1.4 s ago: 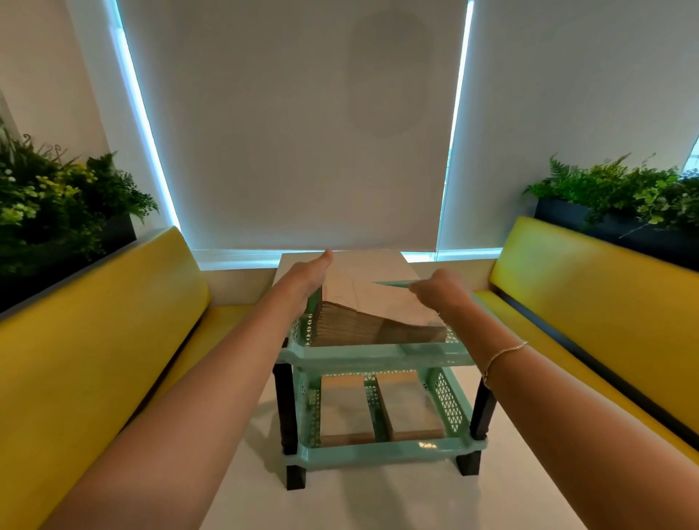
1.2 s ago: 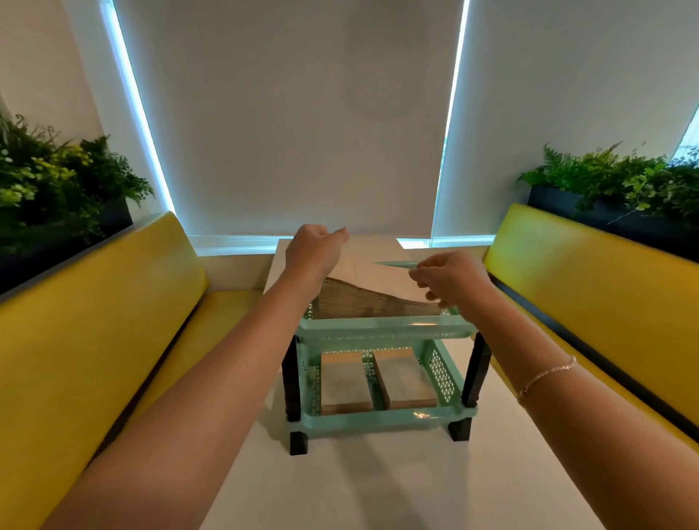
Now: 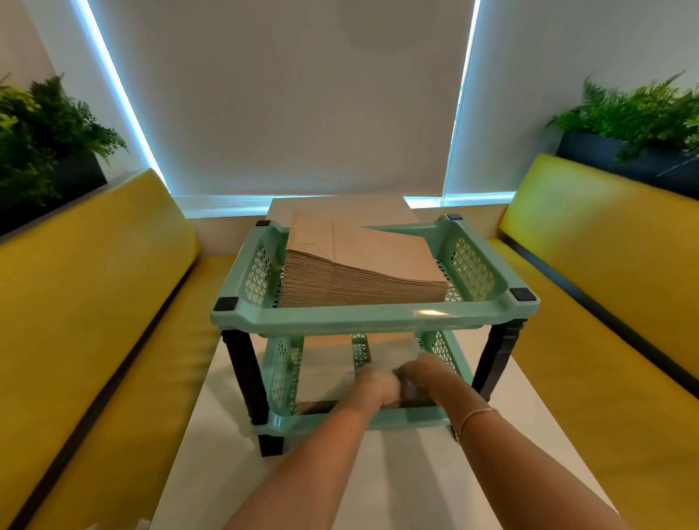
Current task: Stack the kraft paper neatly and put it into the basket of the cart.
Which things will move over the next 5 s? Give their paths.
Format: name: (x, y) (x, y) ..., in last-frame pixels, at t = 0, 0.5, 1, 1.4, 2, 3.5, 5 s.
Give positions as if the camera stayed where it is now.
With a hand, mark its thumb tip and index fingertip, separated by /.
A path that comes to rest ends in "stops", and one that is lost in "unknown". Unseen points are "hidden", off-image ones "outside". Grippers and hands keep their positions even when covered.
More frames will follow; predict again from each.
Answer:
stack of kraft paper bags: (398, 366) (403, 371) (399, 490) outside outside (408, 424) (400, 374)
left hand: (392, 380)/(386, 385) (401, 371)/(390, 378) (383, 442)/(346, 379) outside/(356, 526) outside (415, 463)/(388, 436) unknown
right hand: (396, 366)/(406, 373) (398, 355)/(409, 360) (422, 527)/(414, 463) outside/(464, 492) outside (413, 461)/(426, 444) unknown

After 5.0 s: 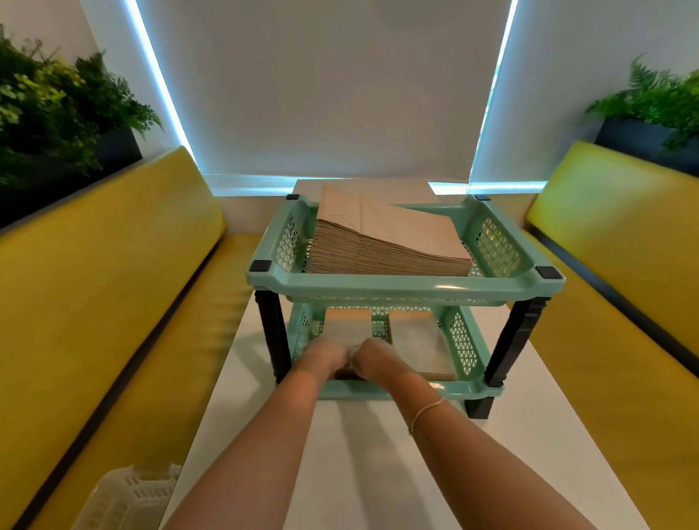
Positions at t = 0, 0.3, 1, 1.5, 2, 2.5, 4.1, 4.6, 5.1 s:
stack of kraft paper bags: hidden (348, 334) (354, 346) (400, 492) (404, 501) (397, 525) (392, 484) (357, 345) (346, 336)

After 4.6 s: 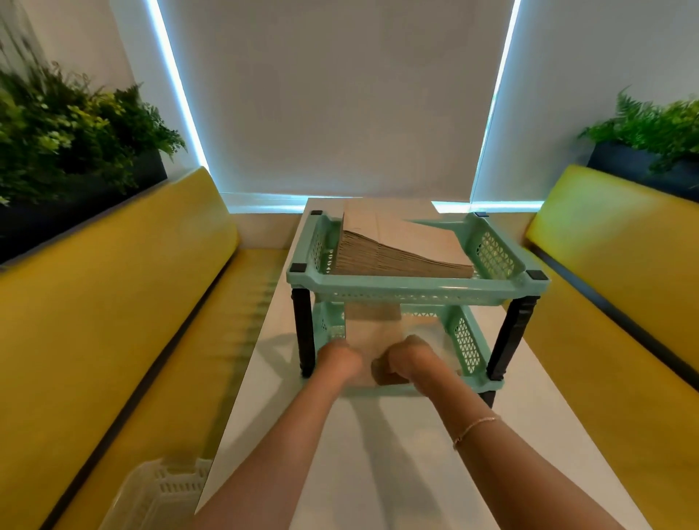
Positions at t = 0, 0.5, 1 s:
left hand: (354, 351)/(347, 349) (341, 342)/(340, 345) (353, 345)/(340, 344)
right hand: (385, 356)/(387, 357) (372, 345)/(373, 352) (369, 347)/(375, 350)

